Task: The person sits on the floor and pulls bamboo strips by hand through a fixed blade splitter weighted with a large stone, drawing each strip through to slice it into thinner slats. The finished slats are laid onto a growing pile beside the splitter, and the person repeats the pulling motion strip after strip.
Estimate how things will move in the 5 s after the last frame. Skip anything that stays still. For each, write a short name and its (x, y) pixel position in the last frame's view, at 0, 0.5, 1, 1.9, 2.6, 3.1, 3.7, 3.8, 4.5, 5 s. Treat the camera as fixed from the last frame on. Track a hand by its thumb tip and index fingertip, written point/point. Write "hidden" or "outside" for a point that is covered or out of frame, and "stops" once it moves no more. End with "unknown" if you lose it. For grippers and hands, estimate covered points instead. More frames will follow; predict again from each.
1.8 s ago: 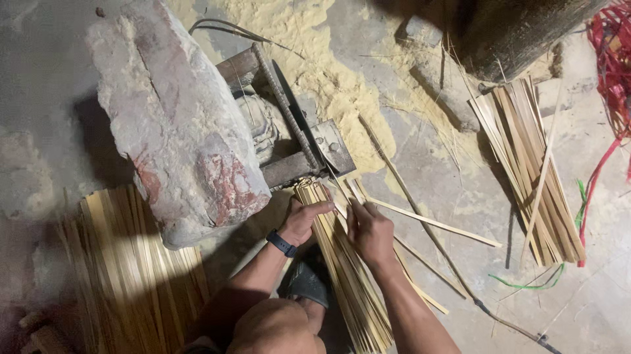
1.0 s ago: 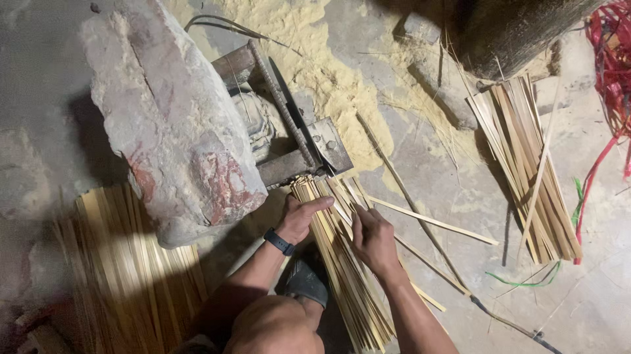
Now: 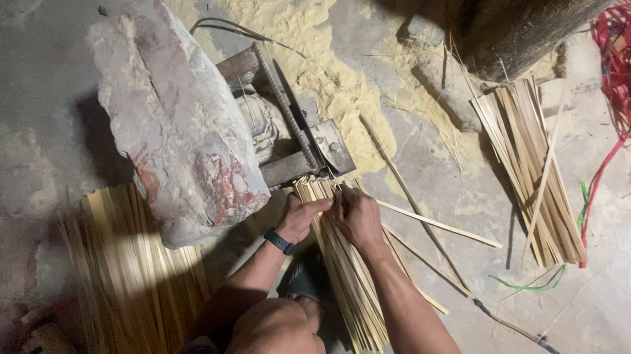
thin bamboo strip: hidden (377, 244) (384, 261) hidden hidden hidden hidden hidden hidden hidden
thin bamboo strip: hidden hidden hidden hidden hidden hidden (378, 254) (373, 236) hidden hidden
thin bamboo strip: hidden hidden hidden hidden hidden hidden hidden hidden (375, 240) (381, 262)
right hand: (340, 196)/(340, 195) (353, 216)/(354, 208) (359, 229)/(362, 213) (350, 236)/(351, 227) (336, 204)/(341, 185) (350, 210)/(349, 202) (357, 229)/(359, 212) (352, 216)/(354, 207) (353, 218)/(353, 208) (358, 232)/(358, 217)

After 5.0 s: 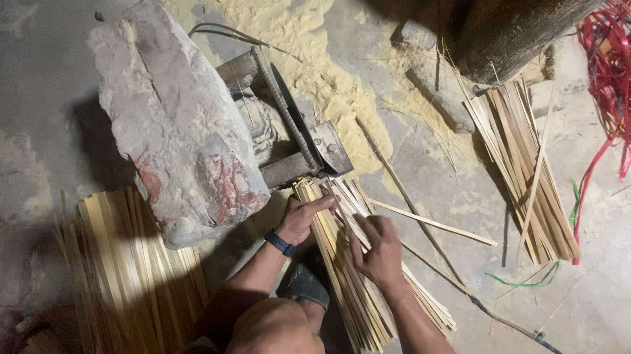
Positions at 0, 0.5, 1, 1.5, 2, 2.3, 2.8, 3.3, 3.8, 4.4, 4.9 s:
thin bamboo strip: hidden hidden (377, 254) (368, 234) hidden hidden hidden hidden hidden hidden hidden
thin bamboo strip: hidden hidden hidden hidden (364, 228) (384, 259) hidden hidden hidden hidden hidden
thin bamboo strip: hidden hidden hidden hidden hidden hidden hidden (375, 253) (366, 230) hidden hidden
left hand: (330, 201)/(334, 197) (326, 205)/(329, 200) (328, 204)/(331, 201) (328, 202)/(328, 197) (329, 203)/(296, 201) (330, 202)/(330, 197) (328, 201)/(304, 195) (331, 200)/(333, 199) (327, 204)/(330, 202) (329, 204)/(334, 199) (331, 200)/(334, 196)
right hand: (356, 232)/(356, 217) (337, 210)/(346, 203) (362, 226)/(358, 220) (347, 202)/(347, 199) (342, 205)/(343, 203) (362, 229)/(364, 213) (343, 204)/(341, 193) (356, 227)/(354, 221) (345, 203)/(344, 192) (361, 231)/(358, 218) (363, 226)/(362, 212)

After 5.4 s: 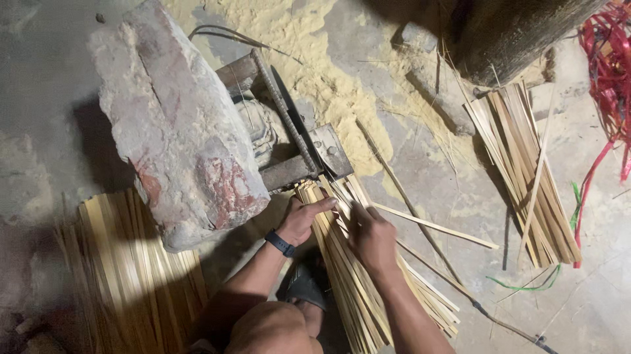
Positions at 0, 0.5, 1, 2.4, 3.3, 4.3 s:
right hand: (353, 216)/(352, 202) (346, 207)/(345, 209) (355, 240)/(354, 227) (352, 237)/(358, 219) (353, 236)/(354, 223) (349, 241)/(348, 232)

